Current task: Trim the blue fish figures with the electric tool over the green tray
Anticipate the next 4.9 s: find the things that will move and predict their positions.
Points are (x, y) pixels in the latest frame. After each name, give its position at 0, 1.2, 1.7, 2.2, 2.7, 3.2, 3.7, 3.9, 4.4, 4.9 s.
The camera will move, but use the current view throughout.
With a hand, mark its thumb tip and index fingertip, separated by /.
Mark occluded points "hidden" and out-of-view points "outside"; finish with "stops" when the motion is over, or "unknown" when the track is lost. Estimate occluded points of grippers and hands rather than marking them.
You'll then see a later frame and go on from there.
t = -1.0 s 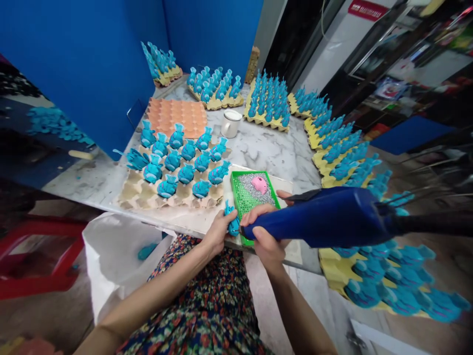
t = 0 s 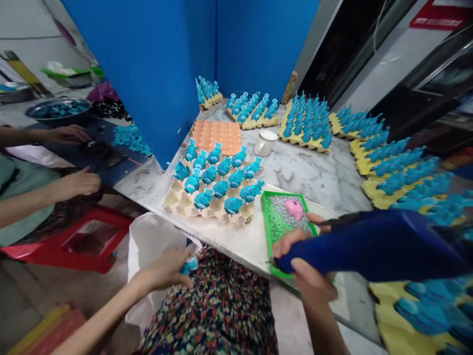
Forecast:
dark blue electric tool: (370, 247) (321, 211) (364, 218) (326, 216) (326, 208) (328, 218) (337, 223) (380, 237) (366, 249) (347, 230)
blue toy fish: (202, 199) (250, 241) (262, 245) (260, 248) (258, 246) (257, 242) (259, 242) (263, 241) (263, 241) (262, 245)
right hand: (292, 258)/(290, 253) (286, 214)/(294, 210) (293, 222)/(290, 223) (274, 222)/(277, 224) (289, 216)/(294, 214) (289, 220)/(297, 218) (293, 221)/(296, 225) (306, 234)/(303, 235) (291, 242)/(291, 244) (287, 244)/(284, 242)

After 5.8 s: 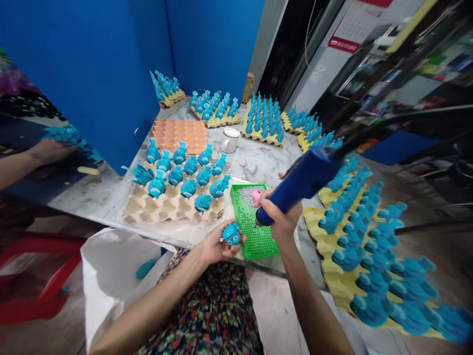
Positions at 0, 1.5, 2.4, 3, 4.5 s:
dark blue electric tool: (302, 181) (274, 154) (274, 154) (274, 154) (278, 183)
blue toy fish: (231, 235) (253, 234) (250, 228) (244, 221) (230, 236)
left hand: (236, 218)/(241, 231) (248, 242)/(251, 222) (246, 236)/(248, 218) (242, 234)/(243, 217) (235, 232)/(236, 228)
right hand: (262, 199)/(268, 197) (256, 243)/(251, 227) (253, 237)/(245, 226) (247, 234)/(248, 212) (297, 176)/(264, 164)

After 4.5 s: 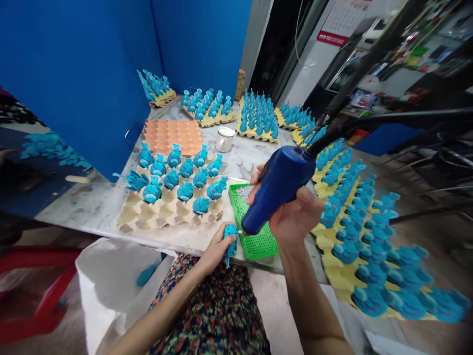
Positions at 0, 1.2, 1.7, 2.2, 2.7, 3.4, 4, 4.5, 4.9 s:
dark blue electric tool: (278, 185) (278, 185) (271, 207) (303, 205) (310, 191) (297, 184) (293, 193) (284, 194) (293, 194)
blue toy fish: (231, 239) (233, 241) (233, 246) (231, 237) (226, 239) (251, 245) (230, 241) stops
left hand: (236, 235)/(237, 230) (237, 236)/(239, 234) (238, 235)/(241, 234) (236, 239)/(238, 229) (232, 240)/(231, 231) (253, 257)/(262, 237) (237, 236)/(238, 235) (235, 233)/(236, 233) (236, 232)/(236, 231)
right hand: (298, 179)/(263, 167) (242, 202)/(250, 186) (235, 217)/(241, 204) (249, 217)/(246, 218) (264, 208)/(269, 196) (281, 200)/(278, 182) (319, 198)/(287, 172) (270, 204)/(279, 184) (268, 198)/(274, 197)

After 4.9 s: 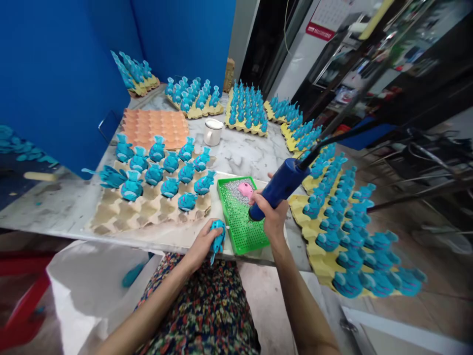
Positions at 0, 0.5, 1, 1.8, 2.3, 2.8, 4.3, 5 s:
dark blue electric tool: (279, 187) (281, 192) (288, 199) (269, 190) (260, 188) (260, 192) (257, 182) (261, 183)
left hand: (223, 228)/(224, 227) (223, 229)/(224, 227) (224, 230)/(226, 227) (225, 233)/(227, 230) (224, 231)/(225, 229) (224, 231)/(226, 228) (226, 236)/(228, 236) (223, 226)/(222, 228)
right hand: (254, 192)/(260, 191) (258, 199)/(266, 188) (263, 205)/(269, 199) (245, 197)/(249, 186) (236, 196)/(243, 183) (235, 199)/(237, 196) (229, 210)/(229, 206) (238, 193)/(244, 182)

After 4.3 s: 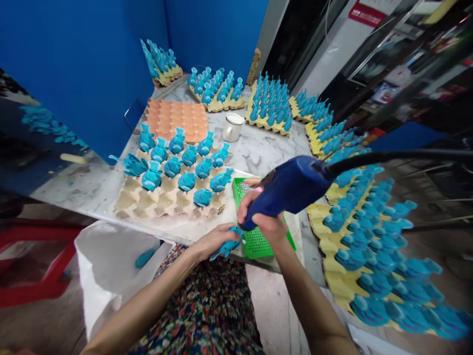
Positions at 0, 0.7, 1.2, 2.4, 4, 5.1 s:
dark blue electric tool: (288, 189) (286, 189) (312, 196) (297, 197) (267, 205) (295, 190)
blue toy fish: (231, 240) (229, 233) (232, 233) (231, 235) (77, 253) (225, 242)
left hand: (240, 238)/(241, 238) (238, 228)/(236, 229) (237, 225)/(237, 224) (241, 233)/(241, 230) (54, 244)/(78, 242) (232, 236)/(234, 226)
right hand: (253, 216)/(251, 210) (258, 197)/(265, 185) (270, 201)/(267, 204) (258, 221)/(255, 203) (251, 206)/(258, 186) (267, 195)/(277, 184)

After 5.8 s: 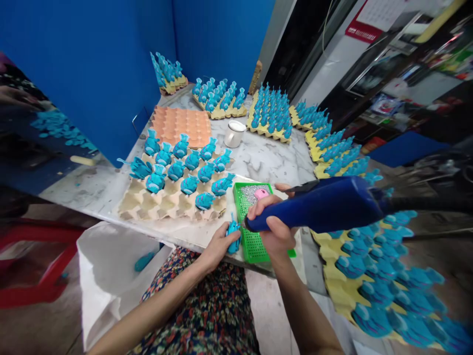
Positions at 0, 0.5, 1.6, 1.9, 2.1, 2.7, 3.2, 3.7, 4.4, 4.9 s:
dark blue electric tool: (318, 207) (304, 209) (319, 208) (313, 200) (316, 202) (315, 200) (293, 203) (289, 197) (285, 191) (282, 191)
blue toy fish: (233, 237) (233, 238) (128, 297) hidden hidden hidden hidden hidden hidden hidden
blue toy fish: (155, 181) (155, 181) (155, 181) (155, 181) (156, 179) (231, 236) (231, 237) (229, 244) (227, 238) (228, 237)
left hand: (241, 232)/(237, 233) (242, 232)/(239, 232) (146, 284)/(154, 264) (152, 190)/(146, 182) (162, 185)/(151, 180) (238, 234)/(239, 231) (237, 233)/(239, 232) (236, 235)/(235, 242) (238, 232)/(236, 230) (240, 228)/(234, 231)
right hand: (267, 217)/(266, 214) (256, 219)/(255, 216) (273, 215)/(285, 192) (269, 209)/(282, 192) (274, 207)/(287, 190) (267, 210)/(275, 192) (251, 213)/(258, 198) unknown

